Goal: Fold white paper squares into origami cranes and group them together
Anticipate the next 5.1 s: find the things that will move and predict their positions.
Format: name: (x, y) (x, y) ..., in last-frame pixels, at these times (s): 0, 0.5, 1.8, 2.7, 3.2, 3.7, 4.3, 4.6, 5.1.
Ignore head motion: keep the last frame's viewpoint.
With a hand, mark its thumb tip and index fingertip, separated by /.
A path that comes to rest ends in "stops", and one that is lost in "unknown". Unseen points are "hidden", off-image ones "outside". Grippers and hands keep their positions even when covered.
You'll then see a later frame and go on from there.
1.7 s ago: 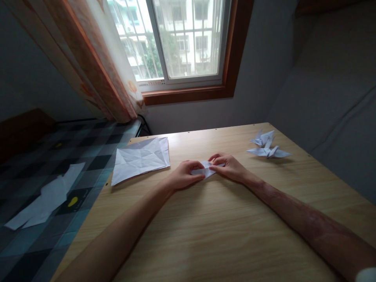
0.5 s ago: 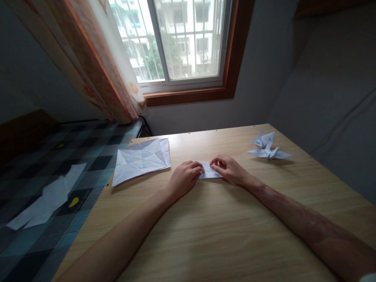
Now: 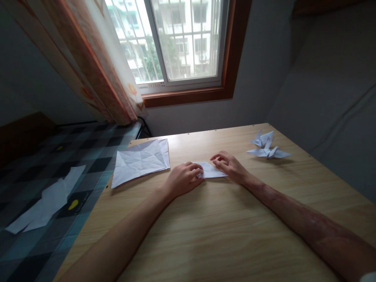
partly folded white origami paper: (210, 170) (203, 163) (207, 166) (201, 177) (204, 177) (203, 176) (206, 172) (209, 171) (209, 170)
left hand: (205, 179)/(204, 177) (196, 167)/(195, 168) (204, 174)/(202, 161) (191, 169)/(195, 169) (194, 176)/(201, 172) (199, 173)/(200, 168) (198, 179)/(202, 163) (204, 186)/(209, 183) (204, 185)/(205, 185)
right hand: (213, 161)/(211, 163) (210, 176)/(208, 159) (212, 165)/(218, 143) (207, 185)/(207, 177) (207, 188)/(206, 175) (208, 176)/(209, 174) (213, 167)/(215, 169) (214, 167)/(217, 168) (217, 166)/(219, 165)

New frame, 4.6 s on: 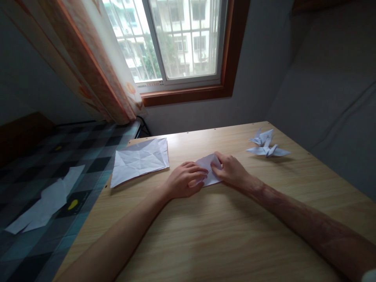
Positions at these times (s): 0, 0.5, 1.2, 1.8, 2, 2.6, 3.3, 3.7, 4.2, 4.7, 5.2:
left hand: (203, 185)/(209, 181) (203, 183)/(204, 184) (207, 188)/(201, 176) (197, 168)/(195, 171) (195, 165)/(191, 170) (196, 170)/(198, 169) (190, 170)/(196, 174) (203, 179)/(201, 179) (202, 178)/(205, 179) (202, 182)/(207, 183) (201, 182)/(201, 181)
right hand: (213, 166)/(216, 167) (216, 165)/(218, 164) (211, 165)/(209, 166) (211, 172)/(208, 172) (212, 173)/(208, 172) (212, 176)/(208, 172) (211, 181)/(210, 172) (209, 175)/(211, 177) (209, 171)/(208, 173) (213, 170)/(207, 172) (215, 171)/(208, 169)

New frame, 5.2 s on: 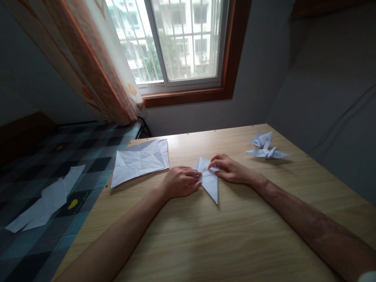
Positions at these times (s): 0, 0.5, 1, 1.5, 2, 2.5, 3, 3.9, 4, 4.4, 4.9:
left hand: (200, 183)/(201, 182) (201, 177)/(204, 168) (199, 186)/(203, 187) (201, 182)/(202, 183) (198, 183)/(201, 179) (198, 183)/(201, 178) (198, 182)/(199, 177) (197, 176)/(197, 178) (198, 177)/(197, 177) (198, 183)/(198, 178) (197, 170)/(191, 178)
right hand: (215, 172)/(208, 170) (214, 173)/(208, 173) (213, 168)/(209, 157) (215, 166)/(216, 167) (216, 163)/(216, 165) (217, 157)/(217, 161) (217, 156)/(212, 154) (209, 179)/(200, 178) (208, 179)/(203, 180) (208, 184)/(203, 184) (209, 187)/(198, 178)

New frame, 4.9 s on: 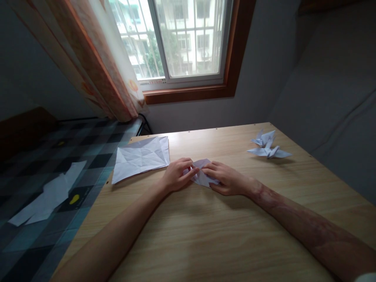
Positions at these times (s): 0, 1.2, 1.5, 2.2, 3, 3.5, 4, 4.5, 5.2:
partly folded white origami paper: (203, 172) (196, 171) (195, 172) (196, 174) (195, 172) (195, 172) (197, 172) (197, 172) (200, 171)
left hand: (198, 168)/(192, 176) (191, 170)/(183, 171) (186, 169)/(186, 167) (189, 172)/(184, 171) (191, 174)/(185, 172) (189, 169)/(186, 168) (186, 172)/(183, 170) (186, 167)/(188, 169) (191, 172)/(196, 174)
right hand: (210, 185)/(199, 176) (203, 194)/(193, 179) (204, 191)/(196, 181) (206, 177)/(200, 174) (209, 177)/(202, 180) (209, 177)/(203, 180) (212, 176)/(206, 179) (211, 175)/(197, 171) (211, 175)/(198, 171)

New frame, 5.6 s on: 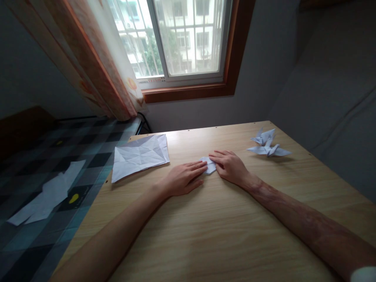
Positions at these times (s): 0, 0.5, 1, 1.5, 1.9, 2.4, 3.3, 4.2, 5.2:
partly folded white origami paper: (208, 165) (206, 165) (206, 164) (203, 164) (207, 168) (209, 171) stops
left hand: (202, 183)/(210, 169) (205, 195)/(211, 166) (199, 191)/(201, 164) (195, 179)/(193, 168) (205, 177)/(200, 172) (204, 174)/(204, 174) (203, 174)/(205, 175) (209, 187)/(207, 175) (210, 189)/(208, 178)
right hand: (217, 164)/(207, 159) (211, 171)/(204, 158) (211, 167)/(209, 152) (220, 170)/(211, 158) (219, 171)/(215, 169) (219, 170)/(216, 170) (216, 176)/(215, 177) (217, 178)/(213, 179) (214, 180)/(213, 179)

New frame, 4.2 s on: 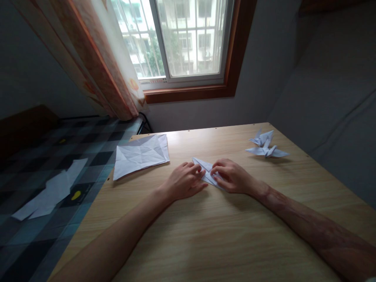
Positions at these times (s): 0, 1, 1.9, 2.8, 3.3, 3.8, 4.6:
left hand: (207, 186)/(206, 174) (208, 188)/(207, 178) (205, 186)/(203, 184) (204, 183)/(208, 182) (204, 178)/(205, 175) (204, 179)/(204, 172) (203, 176)/(201, 173)
right hand: (216, 177)/(211, 178) (213, 180)/(211, 178) (213, 175)/(211, 176) (213, 175)/(208, 176) (211, 177)/(210, 177) (212, 177)/(208, 172) (207, 169)/(209, 169)

